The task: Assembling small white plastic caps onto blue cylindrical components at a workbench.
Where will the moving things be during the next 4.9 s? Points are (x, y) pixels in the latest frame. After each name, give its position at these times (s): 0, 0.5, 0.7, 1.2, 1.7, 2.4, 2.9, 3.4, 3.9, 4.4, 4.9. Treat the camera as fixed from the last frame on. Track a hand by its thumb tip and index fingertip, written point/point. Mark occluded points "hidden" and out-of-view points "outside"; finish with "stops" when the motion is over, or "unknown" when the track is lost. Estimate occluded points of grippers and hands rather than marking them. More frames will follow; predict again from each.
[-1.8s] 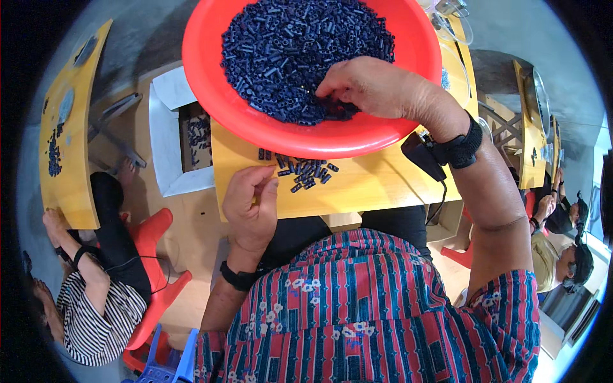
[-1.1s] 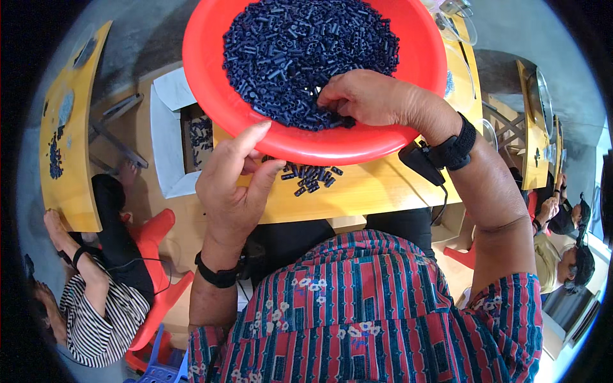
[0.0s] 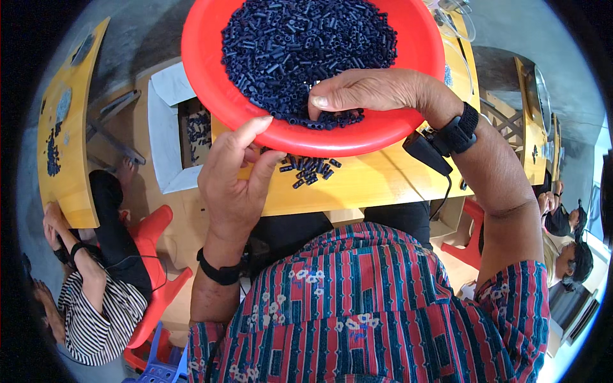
red basin of dark blue components: (312, 56) (311, 56) (314, 53) (311, 54) (272, 20) stops
handful of dark blue components: hidden (342, 123) (353, 127) (391, 111) (437, 94) hidden hidden (340, 116) (337, 118) (350, 117) (350, 117)
left hand: (283, 153)/(266, 119) (280, 154)/(265, 123) (280, 154)/(265, 124) (282, 153)/(266, 125) (273, 167)/(259, 135) (286, 141)/(271, 107) (272, 113)/(269, 87) (275, 124)/(273, 97) (303, 143)/(310, 117) (314, 141)/(321, 118) (313, 140)/(318, 117)
right hand: (316, 106)/(316, 122) (340, 171)/(335, 125) (338, 173)/(347, 128) (334, 132)/(354, 119) (412, 52)/(416, 80) (328, 112)/(336, 93) (324, 115)/(339, 107) (328, 113)/(339, 109) (339, 100)/(339, 97) (388, 91)/(375, 83) (392, 105)/(387, 97)

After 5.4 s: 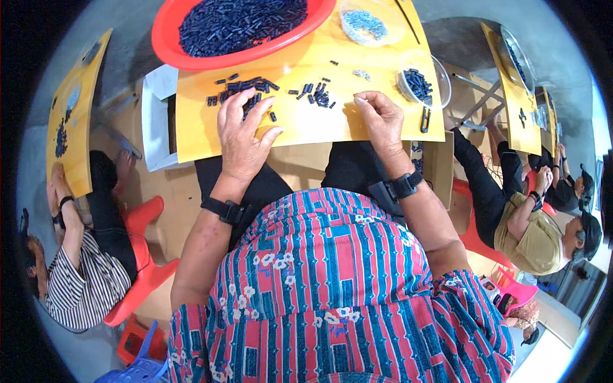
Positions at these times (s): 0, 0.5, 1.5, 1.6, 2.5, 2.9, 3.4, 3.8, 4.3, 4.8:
dark blue cylindrical component: (273, 116) (273, 116) (269, 114) (270, 113) (279, 118) (283, 122) (284, 127) (287, 128) (292, 130) (291, 140)
left hand: (276, 129)/(271, 101) (274, 130)/(261, 99) (266, 132)/(256, 114) (267, 133)/(256, 115) (273, 134)/(266, 116) (279, 132)/(277, 122) (280, 133)/(280, 123) (285, 136)/(289, 126) (287, 137)/(286, 114) (291, 148)/(292, 145)
right hand: (358, 101)/(355, 98) (295, 121)/(290, 116) (272, 122)/(279, 112) (271, 121)/(280, 112) (286, 121)/(288, 114) (286, 124)/(286, 123) (287, 128)/(289, 125) (291, 133)/(286, 116) (292, 135)/(285, 130) (296, 143)/(290, 134)

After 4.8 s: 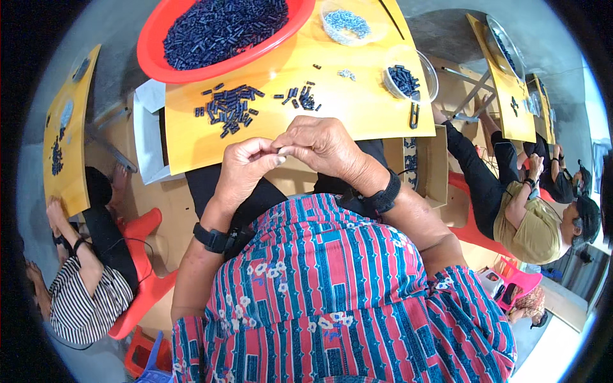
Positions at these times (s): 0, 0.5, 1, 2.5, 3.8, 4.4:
small white cap: hidden hidden hidden (353, 93) hidden (281, 140)
right hand: (283, 153)/(276, 144) (356, 94)/(358, 87) (360, 94)/(360, 92) (359, 94)/(357, 96) (343, 99)/(347, 99) (292, 138)/(287, 132)

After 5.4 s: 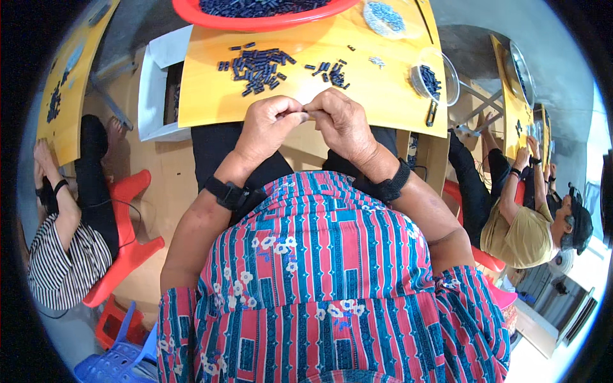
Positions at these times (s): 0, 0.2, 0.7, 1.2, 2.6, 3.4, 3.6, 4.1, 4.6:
right hand: (316, 115)/(311, 110) (319, 118)/(314, 113) (353, 94)/(350, 85) (352, 100)/(353, 96) (316, 97)/(310, 98) (315, 97)/(311, 99) (315, 98)/(311, 99) (314, 100)/(313, 102) (314, 105)/(310, 103)

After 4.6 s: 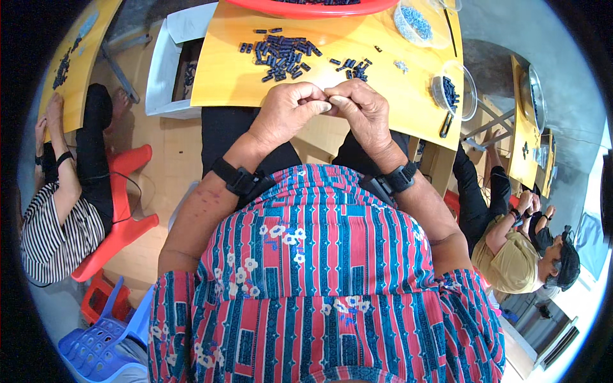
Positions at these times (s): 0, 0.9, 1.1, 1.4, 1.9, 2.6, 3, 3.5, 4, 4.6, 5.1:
dark blue cylindrical component: (328, 100) (332, 105) (330, 109) hidden hidden hidden hidden hidden (336, 100) (457, 88) hidden
left hand: (324, 106)/(323, 106) (330, 107)/(326, 101) (330, 108)/(326, 102) (327, 111)/(325, 104) (332, 127)/(333, 122) (332, 145)/(331, 140) (332, 138)/(331, 134) (328, 118)/(325, 111) (331, 103)/(334, 103) (288, 122)/(291, 115) (288, 131)/(290, 123)
right hand: (332, 99)/(329, 97) (338, 104)/(336, 101) (337, 101)/(337, 100) (330, 105)/(336, 104) (336, 128)/(343, 121) (334, 147)/(343, 139) (335, 140)/(344, 132) (338, 129)/(330, 112) (335, 111)/(334, 94) (453, 87)/(462, 79) (368, 70)/(366, 65)

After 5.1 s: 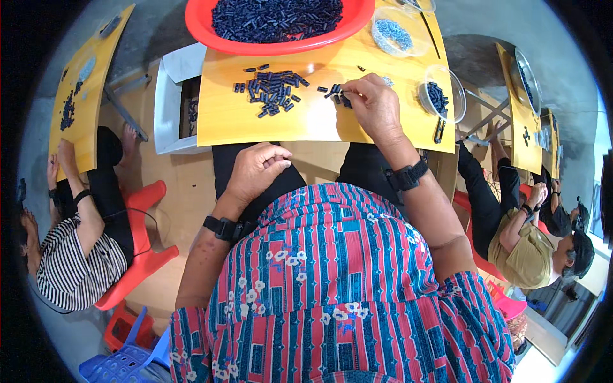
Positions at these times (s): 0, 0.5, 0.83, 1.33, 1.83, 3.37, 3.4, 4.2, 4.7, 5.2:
dark blue cylindrical component: (323, 89) (327, 92) (318, 101) (308, 141) (313, 149) (323, 145) (323, 145) (319, 141) (330, 130) (328, 135)
right hand: (351, 94)/(348, 90) (334, 93)/(332, 91) (325, 100)/(326, 91) (314, 140)/(316, 128) (319, 141)/(315, 130) (318, 144)/(313, 129) (318, 144)/(313, 129) (317, 141)/(315, 128) (338, 134)/(338, 125) (395, 100)/(395, 98)

